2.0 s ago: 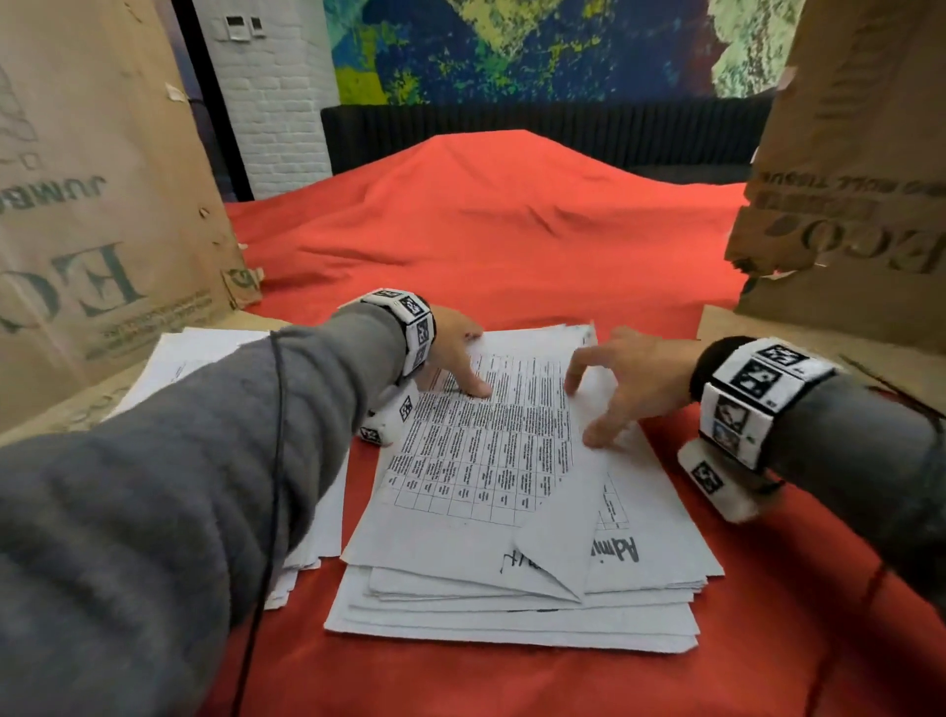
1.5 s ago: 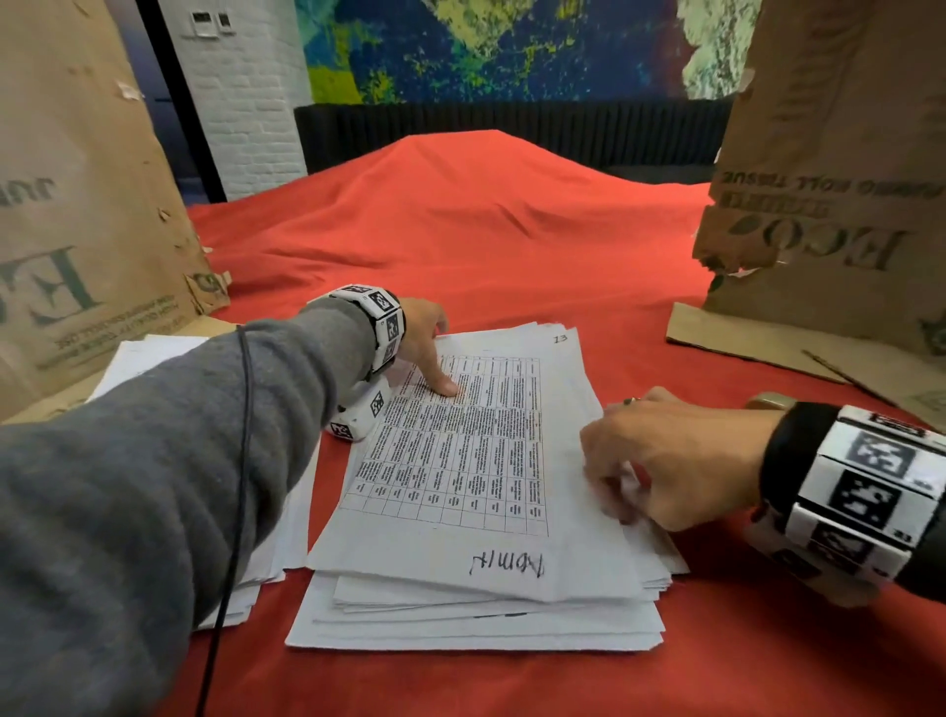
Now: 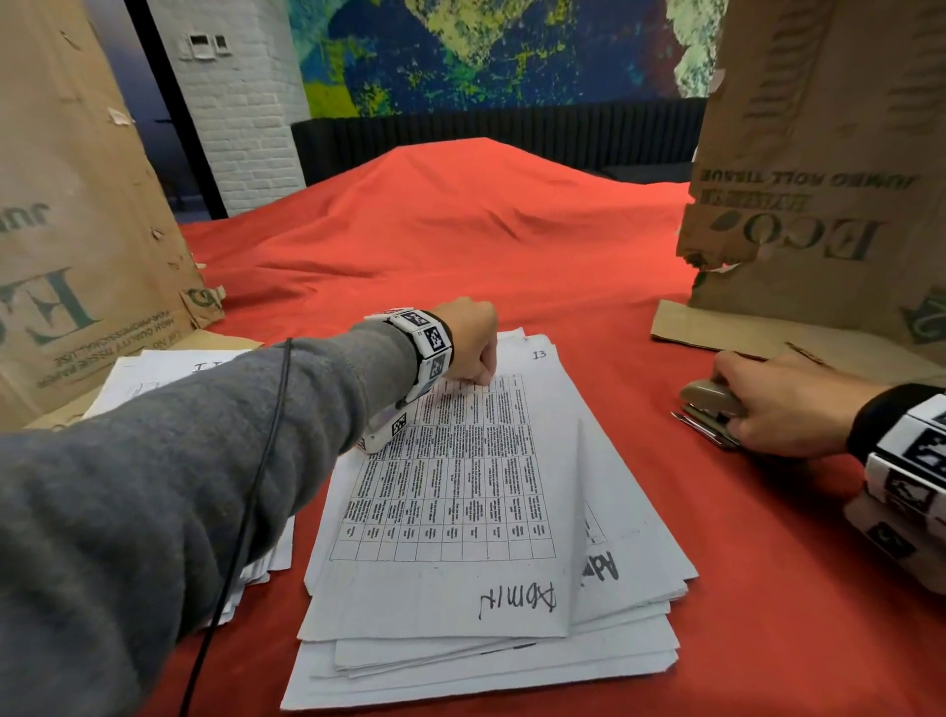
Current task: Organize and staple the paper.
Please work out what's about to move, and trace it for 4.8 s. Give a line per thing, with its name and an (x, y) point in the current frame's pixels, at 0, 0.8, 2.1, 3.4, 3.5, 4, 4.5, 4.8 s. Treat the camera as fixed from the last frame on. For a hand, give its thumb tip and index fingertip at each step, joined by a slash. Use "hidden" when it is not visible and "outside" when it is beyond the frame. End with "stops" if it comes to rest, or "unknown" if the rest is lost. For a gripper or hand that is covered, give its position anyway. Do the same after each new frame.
paper set marked Admin and 13: (466, 473) (461, 480) (471, 487) (525, 541) (526, 539) (529, 539) (527, 540) (525, 546)
beige stapler: (724, 412) hidden hidden (529, 427) (525, 428) (505, 395) (493, 405) (479, 394)
left hand: (484, 380)/(484, 375) (463, 396)/(457, 361) (421, 352)/(412, 356) (461, 510)/(500, 435) (460, 509)/(501, 435) (461, 510)/(503, 433) (458, 500)/(499, 429) (456, 504)/(495, 430)
right hand: (728, 427)/(724, 400) (509, 376)/(503, 376) (680, 400)/(700, 410) (514, 400)/(530, 407) (513, 400)/(525, 408) (487, 366)/(496, 359) (472, 393)/(445, 380) (454, 368)/(446, 379)

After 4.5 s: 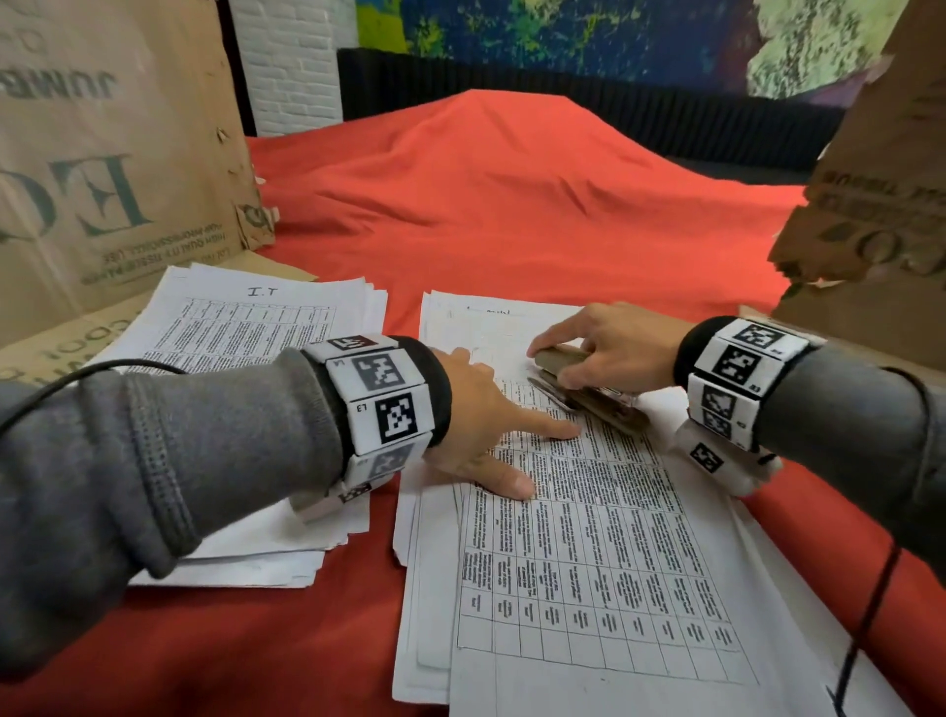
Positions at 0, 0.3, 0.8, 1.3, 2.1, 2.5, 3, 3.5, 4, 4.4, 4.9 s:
paper set marked Admin and 13: (584, 532) (579, 535) (577, 537) (573, 530) (577, 531) (578, 535) (579, 539) (579, 539) (579, 539) (579, 539) (562, 531)
beige stapler: (588, 389) (570, 373) (573, 380) (540, 361) (547, 387) (511, 365) (789, 399) (939, 475) outside outside hidden
left hand: (546, 485)/(589, 415) (543, 489)/(583, 415) (541, 490)/(585, 416) (540, 491)/(584, 416) (538, 493)/(566, 431) (540, 495)/(573, 426) (696, 391)/(656, 374) (798, 423)/(787, 412) (753, 406)/(755, 409) (656, 434)/(659, 374) (596, 477)/(627, 391)
right hand: (557, 371)/(525, 351) (539, 341)/(524, 350) (545, 345)/(525, 347) (517, 326)/(509, 327) (502, 347)/(482, 351) (484, 331)/(476, 322) (744, 362)/(730, 347) (840, 434)/(801, 426) (886, 443)/(854, 422) (890, 468)/(882, 427) (754, 426)/(729, 421)

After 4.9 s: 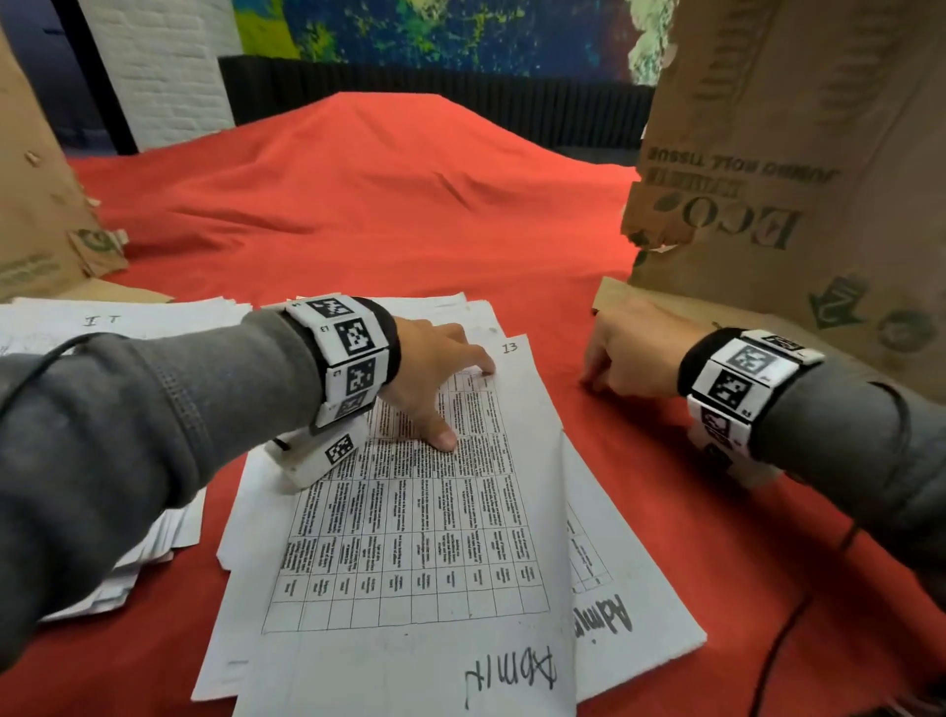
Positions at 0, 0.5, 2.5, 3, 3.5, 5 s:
paper set marked Admin and 13: (421, 510) (419, 506) hidden (402, 479) (512, 218) (418, 151)
right hand: (600, 383)/(579, 383) (632, 384)/(627, 381) outside unknown

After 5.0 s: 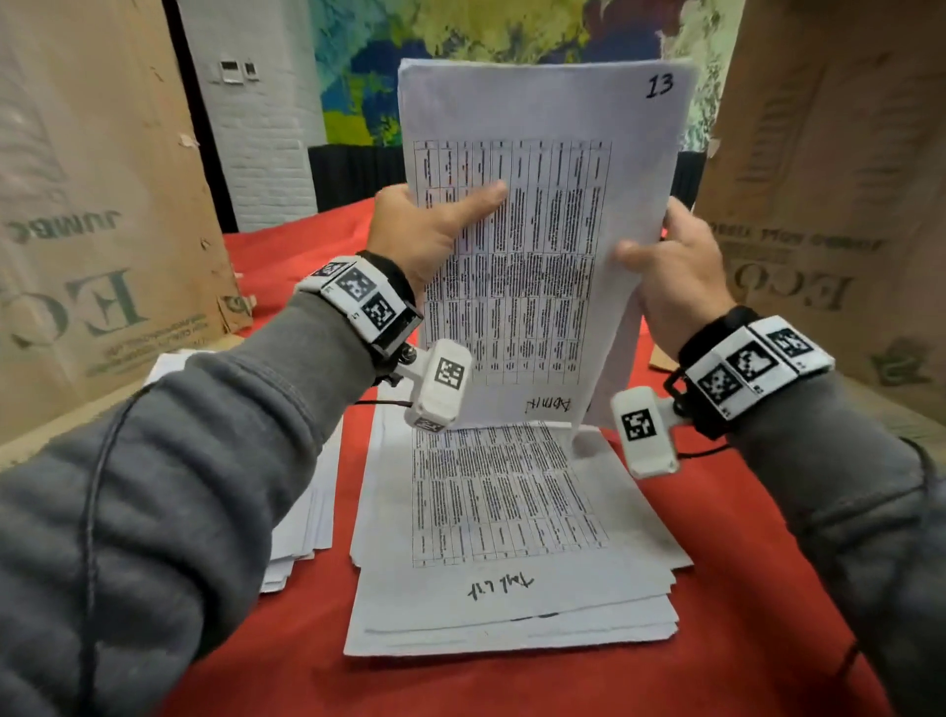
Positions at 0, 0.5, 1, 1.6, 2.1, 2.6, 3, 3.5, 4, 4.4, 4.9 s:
paper set marked Admin and 13: (525, 251) (525, 259) (521, 283) (494, 462) (512, 456) (503, 445) (503, 442) (503, 445) (498, 447) (182, 440) (212, 458)
beige stapler: hidden hidden hidden (824, 473) (574, 256) (503, 246) (487, 242) (487, 245) (559, 249) (719, 421) (717, 434)
left hand: (500, 194)/(462, 191) (512, 193)/(472, 198) (471, 157)/(434, 173) (487, 344)/(470, 364) (501, 340)/(502, 359) (495, 320)/(480, 362) (501, 323)/(481, 365) (510, 326)/(494, 364) (492, 319)/(476, 361) (200, 320)/(154, 354) (349, 352)/(319, 323)
right hand: (616, 261)/(612, 216) (611, 267)/(605, 228) (585, 364)/(576, 335) (801, 480)/(831, 464) (571, 219)/(579, 219) (492, 208)/(498, 226) (477, 202)/(483, 225) (481, 202)/(485, 229) (565, 194)/(568, 220) (691, 413)/(715, 417) (592, 396)/(612, 394)

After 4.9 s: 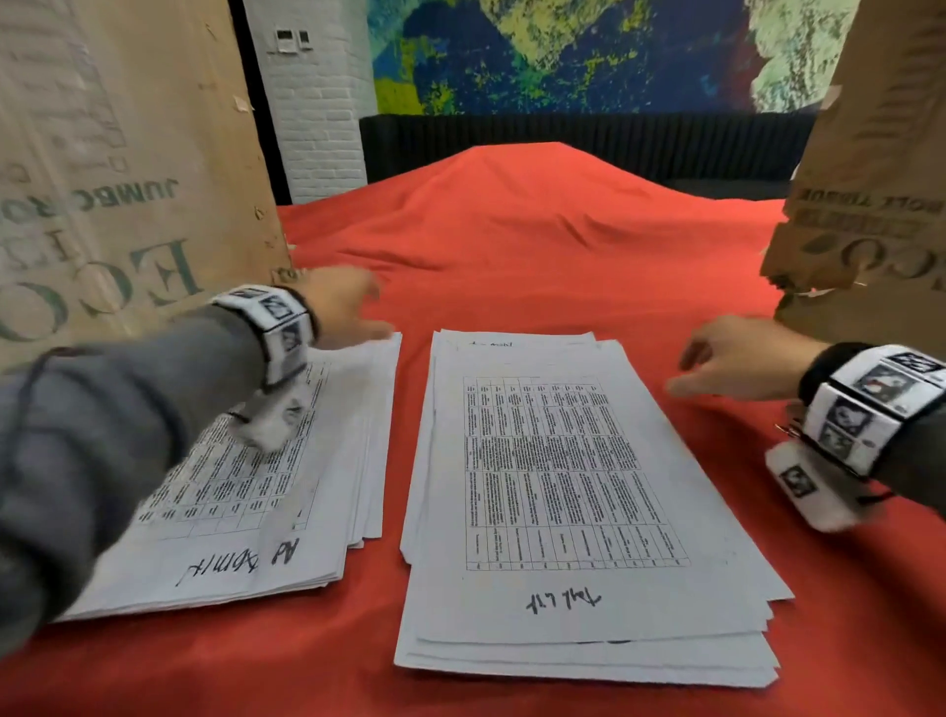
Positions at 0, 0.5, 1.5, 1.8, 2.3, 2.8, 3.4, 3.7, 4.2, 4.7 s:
beige stapler: (820, 444) (820, 444) (825, 423) (669, 419) (649, 416) (630, 391) (610, 419) (596, 410) (579, 392) (577, 405)
paper set marked Task List: (559, 470) (637, 495) (650, 538) (669, 549) (665, 547) (662, 549) (663, 550) (663, 543) stops
left hand: (401, 330)/(370, 298) (490, 377)/(480, 341) (566, 413)/(559, 344) (598, 505)/(623, 428) (595, 501)/(623, 426) (594, 505)/(622, 428) (557, 520)/(593, 434) stops
right hand: (665, 388)/(689, 386) (718, 434)/(728, 424) (806, 413)/(840, 418) (648, 403)/(657, 385) (617, 387)/(622, 381) (613, 353)/(614, 356) (584, 385)/(579, 393) (573, 372)/(576, 380) (553, 367)/(547, 364) (540, 385)/(530, 382)

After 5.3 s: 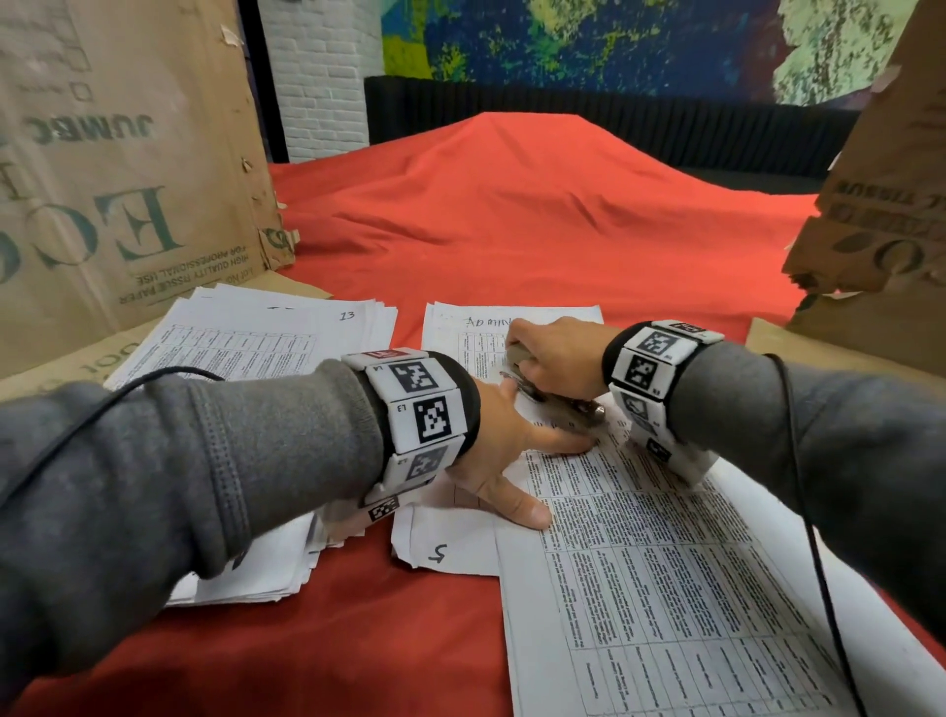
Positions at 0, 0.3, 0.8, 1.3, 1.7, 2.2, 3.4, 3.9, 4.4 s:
beige stapler: (550, 389) (560, 376) (756, 394) (907, 458) outside outside stops
paper set marked Task List: (662, 559) (657, 554) (677, 595) (677, 595) (677, 595) (677, 595) (615, 541) (626, 547) (682, 462)
left hand: (550, 521)/(593, 432) (553, 525)/(593, 436) (715, 375)/(666, 390) (815, 402)/(797, 400) (854, 443)/(861, 456) outside (646, 480)/(586, 392) (552, 457)/(506, 392) (616, 321)/(573, 306)
right hand: (519, 361)/(520, 353) (531, 345)/(533, 345) (721, 347)/(738, 336) (867, 402)/(870, 385) outside/(933, 472) outside outside unknown

